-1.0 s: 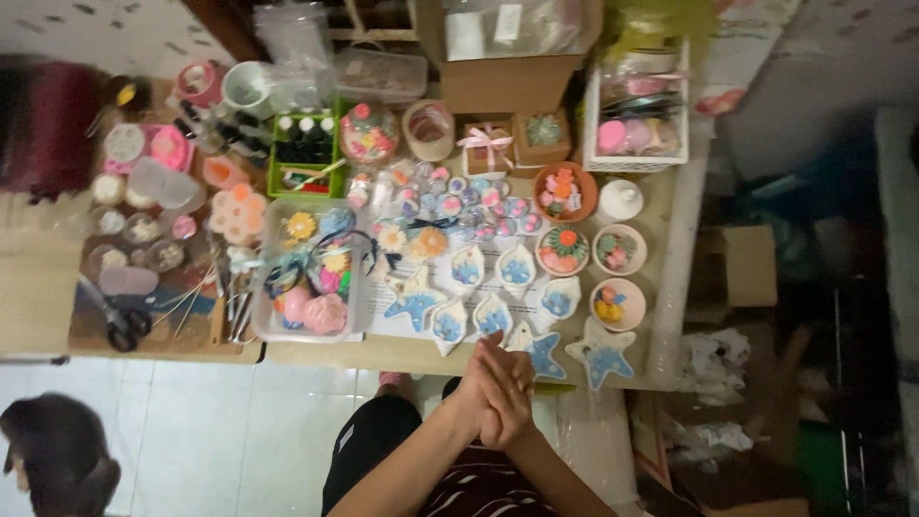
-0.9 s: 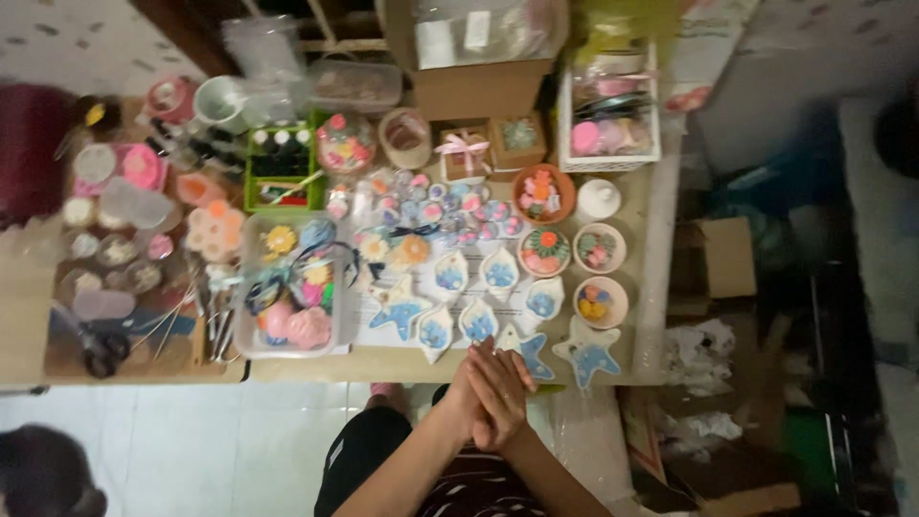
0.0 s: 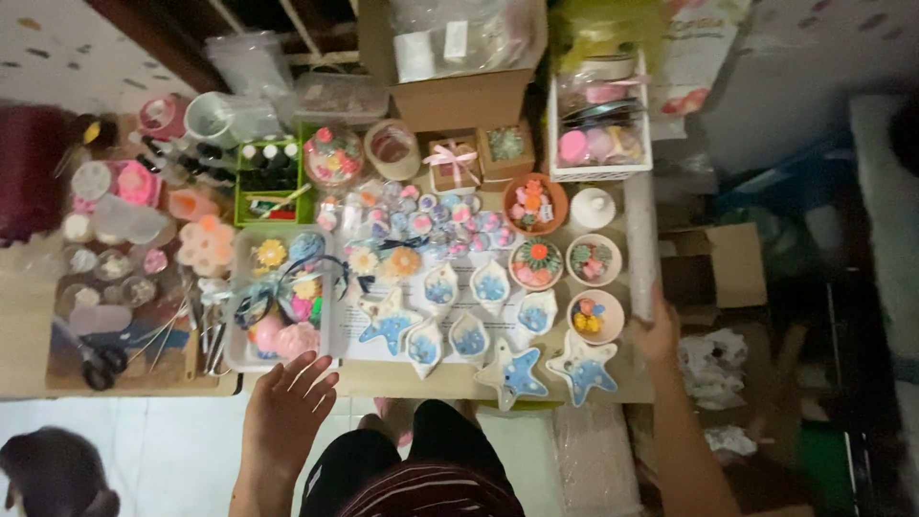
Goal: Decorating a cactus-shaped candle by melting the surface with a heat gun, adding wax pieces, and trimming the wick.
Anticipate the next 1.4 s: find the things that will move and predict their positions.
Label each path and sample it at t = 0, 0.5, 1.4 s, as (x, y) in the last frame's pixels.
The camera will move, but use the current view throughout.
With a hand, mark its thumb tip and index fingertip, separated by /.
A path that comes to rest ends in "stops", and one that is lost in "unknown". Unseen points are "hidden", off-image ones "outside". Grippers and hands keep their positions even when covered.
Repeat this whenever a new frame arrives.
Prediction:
roll of clear plastic wrap: (642, 258) (645, 255) (623, 261)
left hand: (279, 369)/(312, 357) (265, 388)/(298, 371) (278, 372)/(321, 340)
right hand: (633, 319)/(657, 283) (639, 304)/(668, 275) (638, 270)/(649, 264)

